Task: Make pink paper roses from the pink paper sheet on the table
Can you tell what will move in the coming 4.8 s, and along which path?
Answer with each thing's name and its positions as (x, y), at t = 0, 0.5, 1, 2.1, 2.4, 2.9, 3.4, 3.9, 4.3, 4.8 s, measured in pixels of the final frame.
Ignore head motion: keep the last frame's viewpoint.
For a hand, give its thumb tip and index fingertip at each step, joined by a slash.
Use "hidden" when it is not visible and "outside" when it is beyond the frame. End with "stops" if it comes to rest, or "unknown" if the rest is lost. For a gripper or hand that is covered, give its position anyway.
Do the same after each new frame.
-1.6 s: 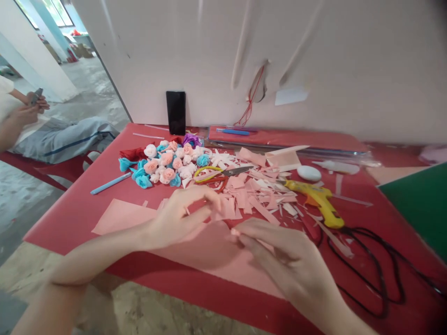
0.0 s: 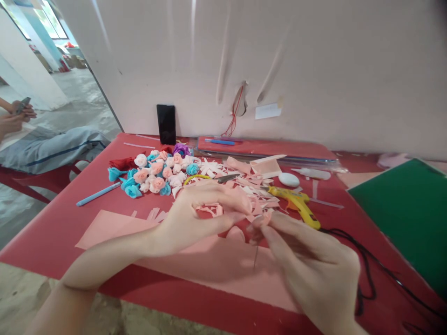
pink paper rosebud on wire stem: (263, 220) (262, 217) (258, 217) (252, 228) (248, 228) (249, 230) (249, 229) (248, 233) (244, 223) (249, 213)
pink paper petal: (239, 201) (237, 210) (245, 208) (249, 224) (254, 229) (254, 230) (246, 233) (252, 233) (251, 225) (246, 219)
left hand: (243, 216)/(250, 218) (245, 215)/(244, 195) (238, 207)/(244, 214) (250, 230)/(255, 236) (245, 235)/(259, 242) (246, 236)/(262, 243) (244, 230)/(252, 237) (240, 234)/(250, 238) (242, 228)/(247, 244) (239, 210)/(254, 217)
right hand: (258, 223)/(252, 235) (253, 220)/(246, 234) (252, 223)/(245, 231) (253, 230)/(240, 240) (238, 234)/(233, 247) (241, 237)/(241, 248) (238, 230)/(241, 227) (239, 230)/(244, 216) (239, 231)/(242, 230) (242, 226)/(240, 231)

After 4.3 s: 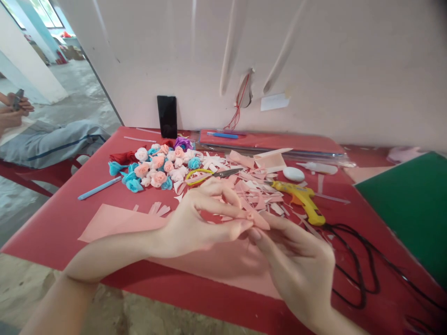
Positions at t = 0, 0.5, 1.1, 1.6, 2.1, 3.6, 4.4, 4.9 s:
pink paper rosebud on wire stem: (251, 218) (256, 207) (257, 217) (248, 208) (246, 210) (248, 225) (247, 228) (244, 238)
pink paper petal: (258, 220) (253, 214) (256, 229) (252, 220) (254, 218) (255, 230) (253, 236) (251, 244)
left hand: (249, 223)/(254, 240) (247, 204)/(262, 212) (256, 228)/(261, 226) (252, 220)/(248, 224) (251, 221)/(242, 228) (240, 218)/(247, 232) (246, 228)/(231, 228) (245, 232)/(249, 235)
right hand: (245, 227)/(248, 225) (248, 221)/(246, 226) (252, 230)/(251, 239) (241, 234)/(241, 230) (251, 225)/(251, 240) (248, 237)/(247, 251) (242, 240)/(239, 256) (240, 253)/(249, 263)

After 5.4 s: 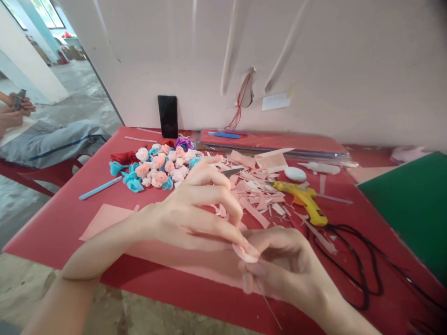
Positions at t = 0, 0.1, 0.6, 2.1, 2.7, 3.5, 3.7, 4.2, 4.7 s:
pink paper rosebud on wire stem: (244, 249) (247, 245) (251, 236) (253, 239) (252, 241) (235, 237) (233, 242) (237, 238) (238, 228)
pink paper petal: (248, 254) (250, 250) (256, 242) (258, 245) (256, 247) (241, 240) (239, 244) (244, 240) hidden
left hand: (245, 240)/(246, 245) (244, 236)/(245, 240) (251, 232)/(248, 227) (249, 236)/(238, 229) (251, 245)/(251, 248) (231, 242)/(237, 243) (236, 254)/(237, 249) (236, 240)/(237, 243) (242, 233)/(236, 237)
right hand: (241, 267)/(243, 270) (244, 261)/(248, 266) (242, 249)/(241, 255) (242, 248)/(240, 254) (252, 248)/(253, 257) (250, 248)/(237, 253) (254, 254)/(252, 280) (248, 246)/(254, 276) (255, 249)/(243, 249)

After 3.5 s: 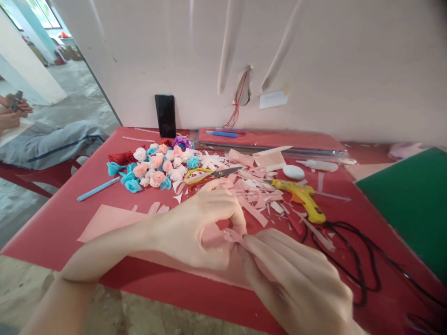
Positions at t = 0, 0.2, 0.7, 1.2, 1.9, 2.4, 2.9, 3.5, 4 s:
pink paper rosebud on wire stem: (231, 235) (229, 240) (233, 236) (234, 227) (235, 226) (239, 226) (238, 223) (245, 220) (247, 242)
left hand: (227, 240)/(232, 241) (232, 253)/(232, 248) (232, 238)/(232, 242) (238, 231)/(231, 235) (240, 236)/(238, 235) (242, 235)/(235, 234) (242, 233)/(236, 230) (247, 235)/(246, 224) (242, 225)/(239, 245)
right hand: (246, 246)/(233, 251) (250, 252)/(248, 278) (244, 244)/(249, 274) (251, 247)/(239, 248) (254, 241)/(245, 258) (255, 241)/(243, 251) (256, 244)/(241, 234) (255, 217)/(241, 229) (250, 232)/(247, 252)

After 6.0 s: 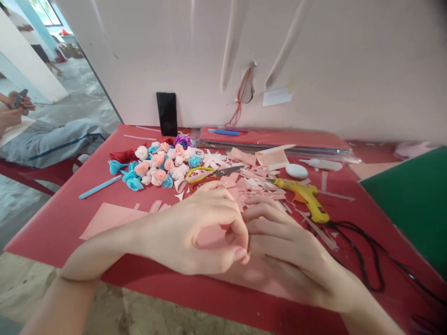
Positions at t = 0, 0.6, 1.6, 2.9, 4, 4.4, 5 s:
pink paper rosebud on wire stem: (244, 258) (241, 269) (260, 253) (259, 248) (258, 224) (251, 217) (245, 208)
left hand: (241, 252)/(235, 258) (238, 260)/(232, 266) (250, 242)/(250, 254) (250, 245)/(252, 250) (259, 233)/(263, 236) (253, 221)/(264, 228) (248, 210)/(252, 220)
right hand: (252, 250)/(241, 262) (241, 264)/(239, 280) (264, 249)/(250, 261) (262, 242)/(254, 267) (249, 227)/(246, 252) (242, 221)/(240, 244) (253, 220)/(232, 217)

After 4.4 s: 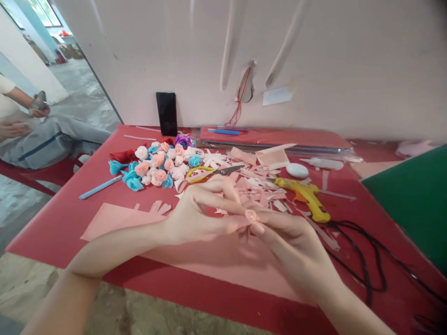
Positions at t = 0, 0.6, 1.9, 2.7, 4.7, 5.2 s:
pink paper rosebud on wire stem: (251, 217) (245, 208) (249, 220) (259, 215) hidden hidden
left hand: (253, 221)/(263, 228) (247, 210)/(251, 219) (252, 221)/(249, 231) (237, 192)/(246, 195) (179, 213)/(178, 218) (175, 210)/(172, 215)
right hand: (241, 220)/(240, 244) (252, 220)/(232, 216) (252, 220)/(244, 235) (259, 216)/(255, 228) unknown

